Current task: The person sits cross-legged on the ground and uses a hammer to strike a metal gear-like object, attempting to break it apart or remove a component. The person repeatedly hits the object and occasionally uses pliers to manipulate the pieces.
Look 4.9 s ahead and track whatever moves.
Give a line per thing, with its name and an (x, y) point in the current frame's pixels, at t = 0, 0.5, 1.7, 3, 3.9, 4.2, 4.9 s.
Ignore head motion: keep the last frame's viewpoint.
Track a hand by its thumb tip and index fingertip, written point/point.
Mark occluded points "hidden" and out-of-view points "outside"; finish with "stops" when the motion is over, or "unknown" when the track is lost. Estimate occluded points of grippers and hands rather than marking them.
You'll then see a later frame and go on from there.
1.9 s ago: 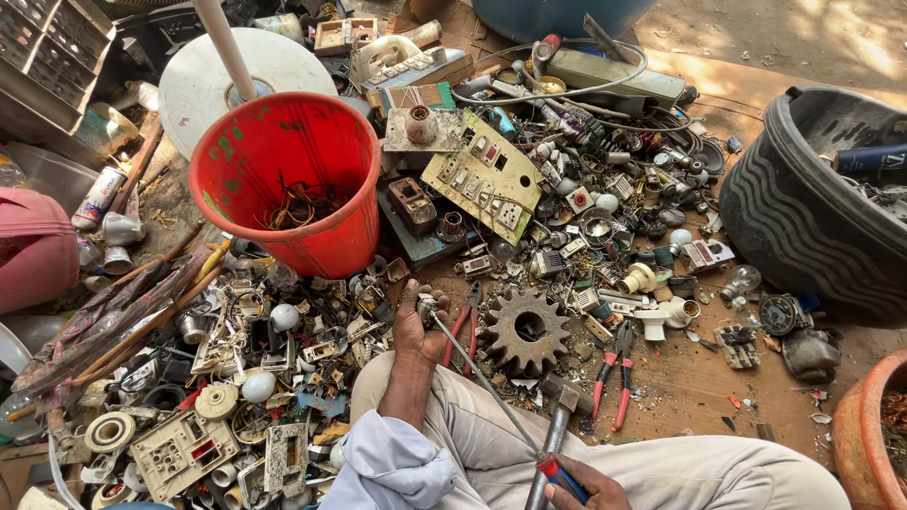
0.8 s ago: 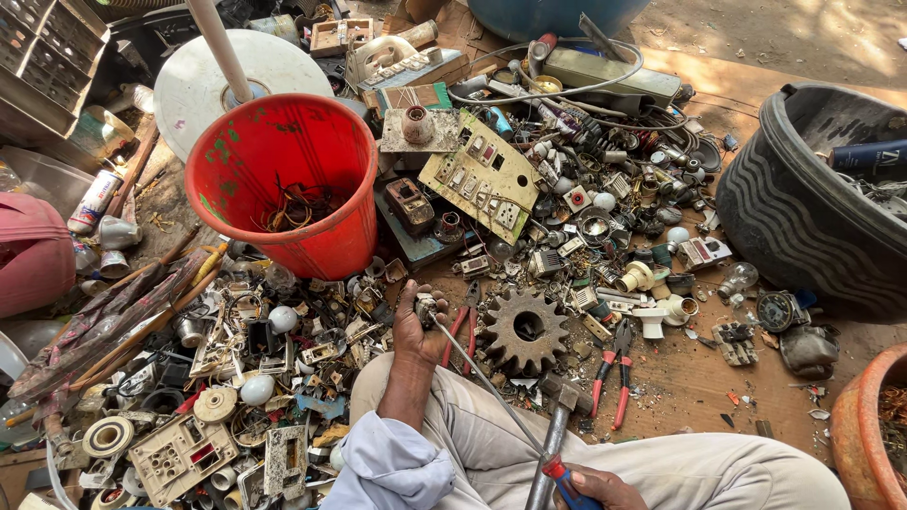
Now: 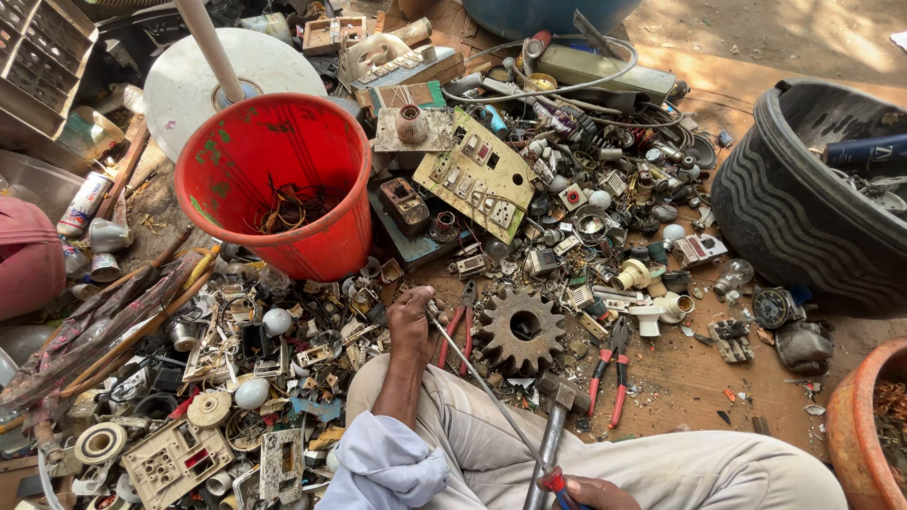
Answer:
long screwdriver with blue and red handle: (527, 442) (528, 440) (564, 408) (496, 387) stops
metal-handled hammer: (550, 441) (550, 441) (550, 441) (567, 431) (555, 343) (794, 377) (566, 351)
small round metal and ceramic component: (429, 306) (433, 307) (430, 302) (504, 318) stops
left hand: (431, 289)/(432, 290) (436, 290)/(439, 290) (414, 286)/(426, 287) (508, 322)/(494, 307) (502, 332)/(492, 311) stops
right hand: (567, 476)/(551, 478) (554, 488)/(559, 456) (580, 464)/(573, 453) (556, 420)/(566, 397) (545, 360)/(556, 364) (603, 332)/(588, 316) (541, 344)/(548, 347)

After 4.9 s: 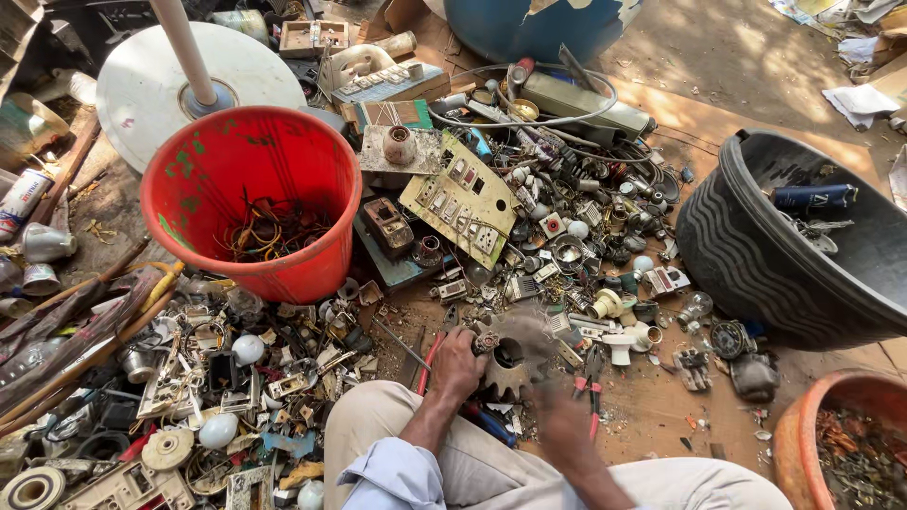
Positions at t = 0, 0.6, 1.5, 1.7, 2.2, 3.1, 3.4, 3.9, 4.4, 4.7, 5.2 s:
metal-handled hammer: (550, 380) (644, 402) (556, 356) (796, 381) (567, 343) (794, 437) (524, 356) (519, 373) (815, 441) (537, 375) (542, 389)
left hand: (484, 358)/(475, 340) (484, 355)/(471, 335) (483, 352)/(470, 329) (482, 350)/(468, 327) (481, 348)/(468, 330) (478, 351)/(467, 333) (478, 352)/(467, 331) (481, 362)/(471, 340) (481, 355)/(469, 335) (481, 362)/(462, 324) (476, 333)/(456, 321)
right hand: (526, 373)/(531, 374) (557, 372)/(552, 363) (553, 384)/(556, 409) (705, 396)/(672, 374) (564, 366)/(554, 377) (666, 404)/(640, 368) (520, 379)/(532, 378) (514, 373)/(515, 367) (638, 402)/(605, 384) (534, 399)/(537, 426) (543, 408)/(536, 433)

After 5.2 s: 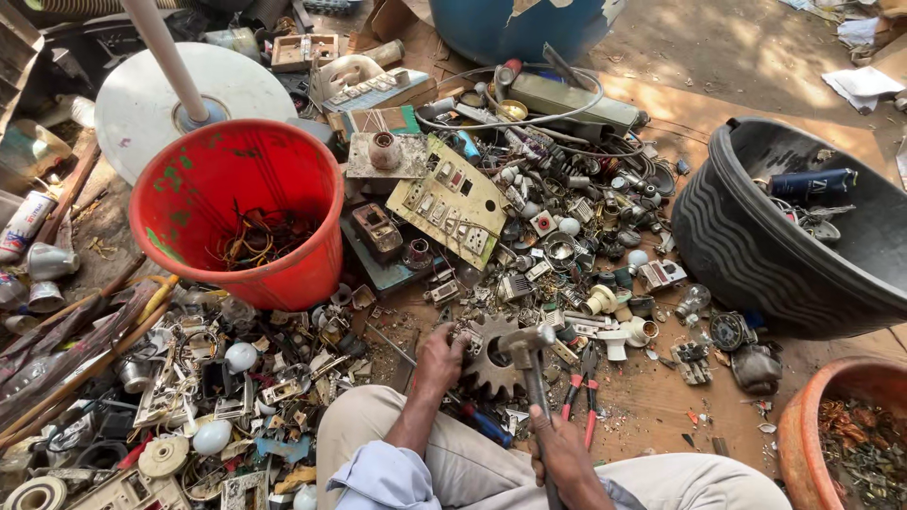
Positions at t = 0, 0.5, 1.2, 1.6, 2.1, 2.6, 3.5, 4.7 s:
metal-handled hammer: (536, 388) (540, 366) (517, 366) (703, 415) (659, 353) (558, 352) (731, 420) (741, 358)
left hand: (470, 333)/(451, 322) (478, 362)/(464, 325) (483, 360)/(465, 326) (483, 358)/(463, 327) (479, 357)/(462, 329) (479, 359)/(463, 331) (480, 363)/(462, 334) (475, 355)/(460, 328)
right hand: (536, 408)/(531, 432) (532, 392)/(540, 399) (511, 381)/(524, 405) (577, 384)/(566, 370) (611, 386)/(602, 377) (555, 383)/(561, 391) (591, 399)/(581, 373) (665, 376)/(631, 378)

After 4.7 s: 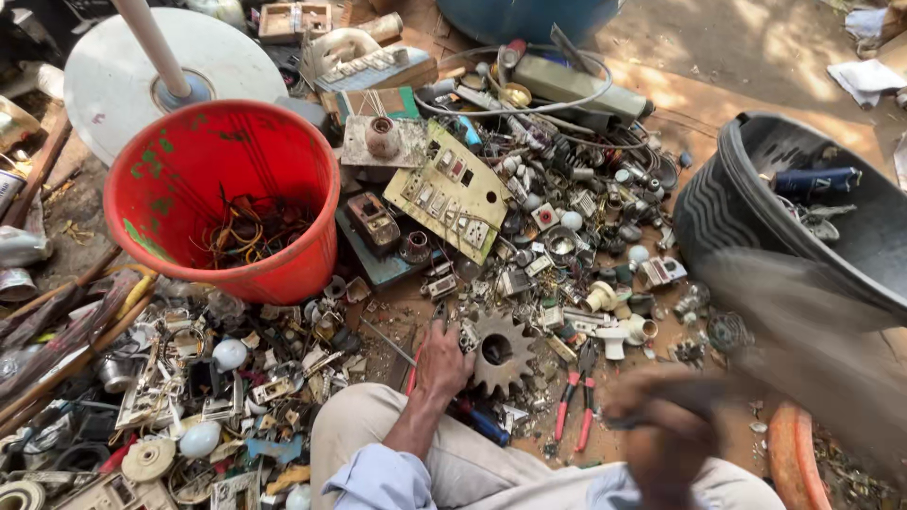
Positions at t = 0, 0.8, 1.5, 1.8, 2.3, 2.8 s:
metal-handled hammer: (758, 375) (769, 468) (680, 441) (562, 349) (557, 374) (551, 365)
right hand: (677, 390)/(640, 390) (607, 413)/(596, 390) (532, 384)/(534, 367) (558, 376)/(557, 404) (508, 379)/(513, 374) (545, 395)/(543, 416)

